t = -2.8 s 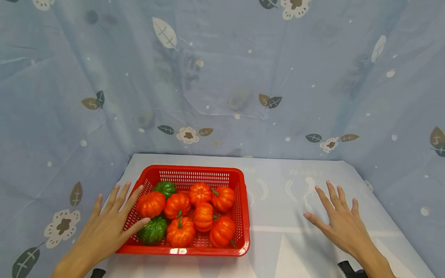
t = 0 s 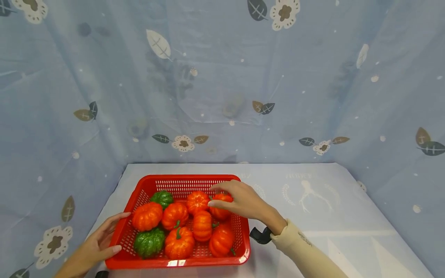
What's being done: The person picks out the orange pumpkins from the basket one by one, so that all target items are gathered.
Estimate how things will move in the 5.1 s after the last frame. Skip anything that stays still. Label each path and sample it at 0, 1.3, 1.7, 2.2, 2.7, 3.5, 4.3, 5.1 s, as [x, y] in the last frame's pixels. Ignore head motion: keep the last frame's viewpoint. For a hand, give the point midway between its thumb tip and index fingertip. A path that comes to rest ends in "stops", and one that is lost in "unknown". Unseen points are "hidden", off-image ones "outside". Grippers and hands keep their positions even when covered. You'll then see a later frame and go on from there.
small orange pumpkin: [147, 216] [147, 216] [147, 216] [144, 219] [148, 217] [170, 213] [183, 200] [216, 187]
right hand: [207, 199] [153, 216] [141, 226] [134, 223] [138, 224] [160, 217] [174, 202] [210, 188]

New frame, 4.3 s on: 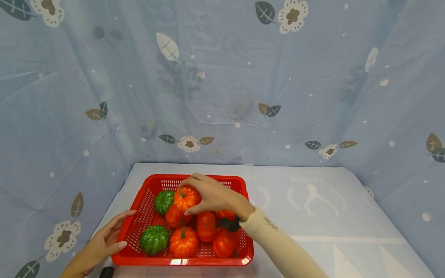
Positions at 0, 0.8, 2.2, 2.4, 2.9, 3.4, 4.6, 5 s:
small orange pumpkin: [188, 199] [221, 188] [266, 180] [269, 182] [273, 185] stops
right hand: [179, 202] [215, 189] [262, 179] [265, 181] [270, 184] [271, 185] [253, 176] [235, 182]

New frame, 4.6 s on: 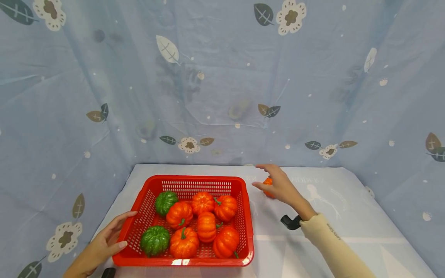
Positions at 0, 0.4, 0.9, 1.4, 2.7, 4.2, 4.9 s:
small orange pumpkin: [184, 243] [184, 243] [184, 243] [184, 243] [183, 244] [182, 243] [182, 229]
right hand: [253, 177] [235, 182] [210, 198] [189, 221] [180, 244] [178, 244] [175, 231]

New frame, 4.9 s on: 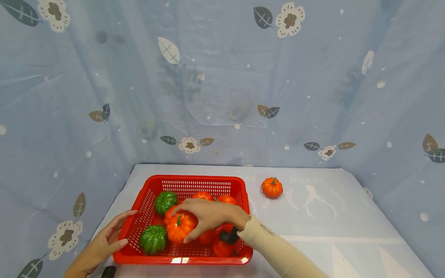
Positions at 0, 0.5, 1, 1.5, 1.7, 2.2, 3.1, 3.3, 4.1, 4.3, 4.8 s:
small orange pumpkin: [182, 228] [194, 211] [217, 200] [239, 192] [249, 191] [271, 191] [298, 191] [298, 190] [295, 189] stops
right hand: [175, 229] [188, 212] [211, 200] [236, 191] [246, 190] [270, 190] [297, 188] [297, 187] [294, 185] [296, 184] [296, 174]

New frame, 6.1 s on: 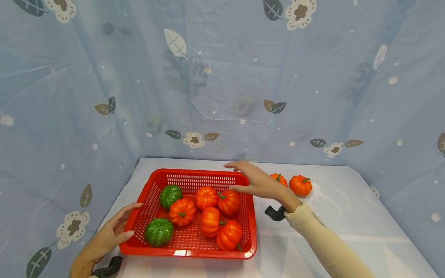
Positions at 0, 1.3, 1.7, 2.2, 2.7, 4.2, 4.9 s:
small orange pumpkin: [182, 212] [182, 212] [183, 220] [184, 222] [181, 214] [222, 192] [246, 187]
right hand: [225, 179] [183, 213] [177, 223] [180, 224] [176, 217] [215, 192] [241, 187]

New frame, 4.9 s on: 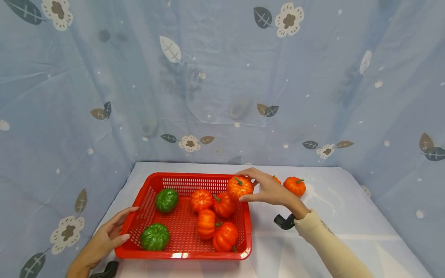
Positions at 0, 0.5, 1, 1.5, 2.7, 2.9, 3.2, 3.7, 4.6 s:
small orange pumpkin: [240, 188] [263, 188] [286, 193] [306, 199] [319, 189] stops
right hand: [236, 188] [260, 188] [283, 191] [305, 196] [318, 186] [318, 185] [319, 183] [307, 171] [252, 174]

